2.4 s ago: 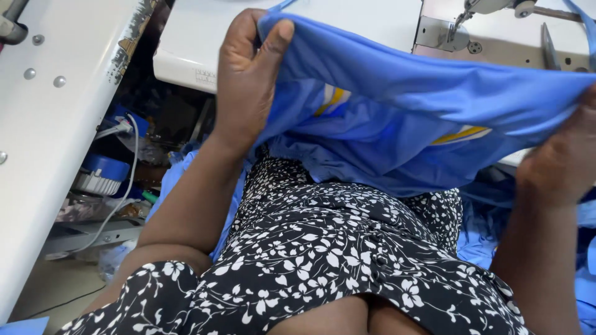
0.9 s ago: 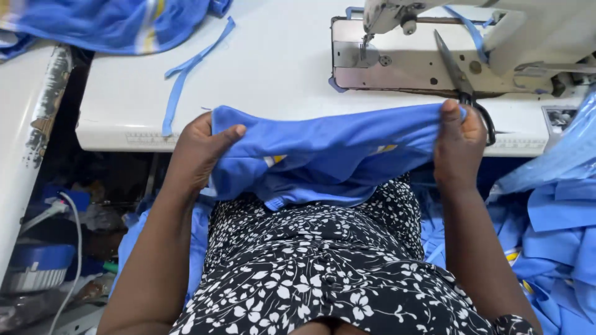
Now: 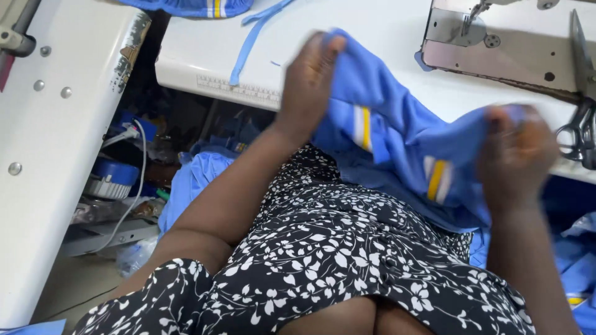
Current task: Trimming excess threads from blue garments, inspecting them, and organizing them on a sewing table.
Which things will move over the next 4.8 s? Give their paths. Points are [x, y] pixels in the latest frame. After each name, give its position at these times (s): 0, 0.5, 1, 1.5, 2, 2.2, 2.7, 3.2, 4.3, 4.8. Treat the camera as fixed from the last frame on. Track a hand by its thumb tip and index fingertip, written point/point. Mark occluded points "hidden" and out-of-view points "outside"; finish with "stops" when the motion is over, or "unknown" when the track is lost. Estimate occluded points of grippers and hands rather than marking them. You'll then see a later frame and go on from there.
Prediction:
blue skirt with yellow and white stripes: [405, 144] [367, 119] [373, 123] [374, 123] [383, 127] [380, 132] [361, 131] [385, 133] [383, 122] [392, 112]
left hand: [341, 42]/[342, 56] [249, 33]/[247, 59] [282, 59]/[256, 34] [290, 63]/[281, 48] [293, 64]/[287, 52] [292, 64]/[285, 52] [270, 88]/[270, 91] [299, 64]/[294, 74] [265, 50]/[266, 75] [253, 30]/[245, 66]
right hand: [498, 114]/[495, 123] outside/[591, 140] outside outside outside [527, 98]/[528, 112] [410, 85]/[424, 96] [490, 89]/[487, 110] [513, 72]/[523, 111] [541, 73]/[559, 119]

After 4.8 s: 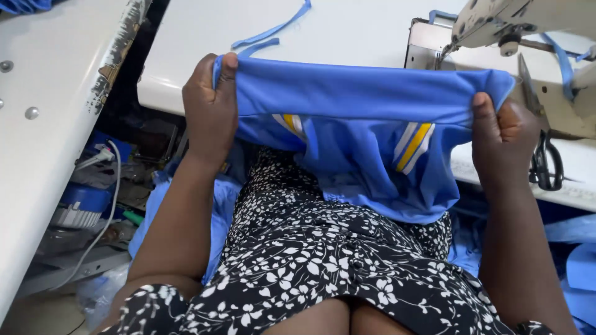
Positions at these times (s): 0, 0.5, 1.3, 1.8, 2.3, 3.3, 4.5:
blue skirt with yellow and white stripes: [359, 130] [357, 131] [276, 132] [346, 138] [342, 160] [186, 223] [135, 235]
left hand: [230, 57]/[223, 89] [248, 62]/[233, 93] outside/[40, 8] [166, 51]/[168, 90] [254, 116]/[267, 102] [178, 206]/[179, 209] [121, 160]/[156, 151]
right hand: [481, 97]/[498, 135] [473, 94]/[469, 125] [444, 137]/[416, 147] [519, 109]/[512, 134] [443, 119]/[448, 161] [354, 145]/[351, 160] [369, 148]/[371, 157]

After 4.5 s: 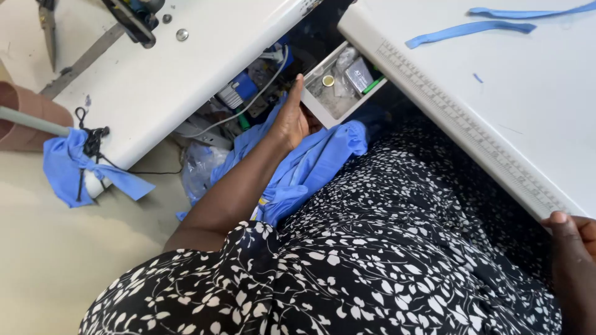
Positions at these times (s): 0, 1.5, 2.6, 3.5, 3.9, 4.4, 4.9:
white plastic drawer: [340, 86] [330, 94] stops
small black notebook: [359, 74] [297, 60] [368, 99] [398, 100] [420, 102] [355, 55] [298, 116]
left hand: [299, 77]/[320, 83] [276, 53]/[274, 59] [363, 91]/[373, 77] [399, 92]/[393, 90] [417, 89]/[426, 93] [373, 73]/[351, 39] [302, 93]/[284, 90]
right hand: [559, 215]/[547, 224] [429, 177]/[423, 179] [391, 111]/[402, 89] [406, 123]/[425, 102] [411, 136]/[441, 101] [418, 144]/[451, 100] [404, 139]/[417, 113]

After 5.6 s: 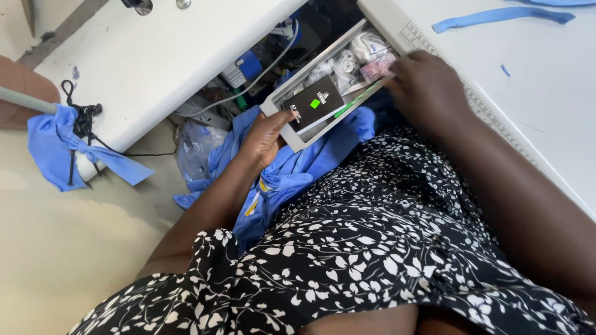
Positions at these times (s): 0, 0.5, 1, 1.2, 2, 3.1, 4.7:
white plastic drawer: [326, 88] [326, 86] [374, 64] hidden hidden hidden hidden
small pink packet: [377, 69] [477, 137] outside outside outside hidden hidden
left hand: [296, 117]/[291, 107] [292, 96]/[293, 92] [353, 37]/[361, 38] [384, 5]/outside [489, 62]/[488, 32] outside outside
right hand: [384, 85]/[395, 80] [399, 68]/[402, 66] [591, 224]/[590, 210] outside outside outside outside

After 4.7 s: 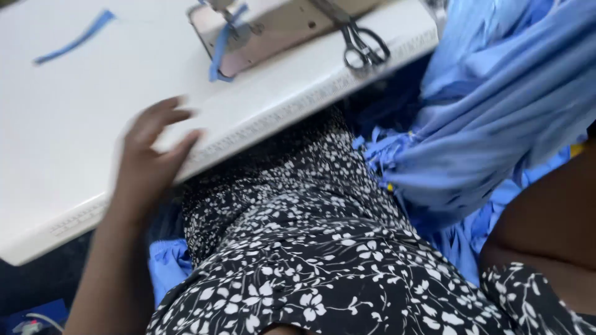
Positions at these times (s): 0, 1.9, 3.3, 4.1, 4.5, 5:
plain blue shorts with elastic waistband: [484, 140] [191, 142] [216, 177] [211, 169] [215, 160] [236, 168]
light blue scrap strip: [222, 42] [222, 42] [222, 42] [52, 16] outside hidden
thin light blue scrap strip: [76, 42] [76, 42] hidden [28, 63] outside outside
left hand: [202, 137]/[194, 117] [7, 121]/outside outside [74, 42]/[47, 42] outside [119, 51]/[96, 51]
right hand: [554, 42]/[519, 36] [385, 108]/[345, 78] [377, 69]/[377, 54] [292, 81]/[283, 70] [294, 83]/[286, 72] [288, 80]/[285, 64]

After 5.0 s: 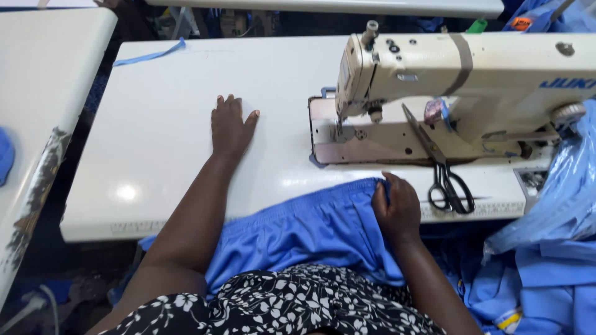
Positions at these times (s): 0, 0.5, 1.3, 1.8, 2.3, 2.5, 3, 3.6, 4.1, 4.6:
plain blue shorts with elastic waistband: [303, 237] [302, 273] [279, 256] [271, 191] [271, 222] [264, 224] [261, 233] [265, 228] [228, 255] [228, 255]
light blue zipper: hidden hidden hidden hidden [567, 239] [579, 225] outside [470, 279] [373, 229] [357, 240]
left hand: [258, 111]/[239, 102] [317, 231]/[315, 197] [262, 178]/[267, 173] [278, 119]/[259, 97] [304, 151]/[287, 130] [300, 151]/[284, 129] [299, 152]/[284, 132] [302, 153]/[292, 131] [316, 238]/[348, 254] [368, 297]/[371, 319]
right hand: [379, 186]/[383, 174] [360, 229]/[364, 215] [355, 281]/[360, 277] [383, 238]/[375, 231] [559, 240]/[566, 243] [564, 229]/[562, 238] outside [450, 307]/[451, 314] [438, 238]/[410, 201] [371, 249]/[363, 201]

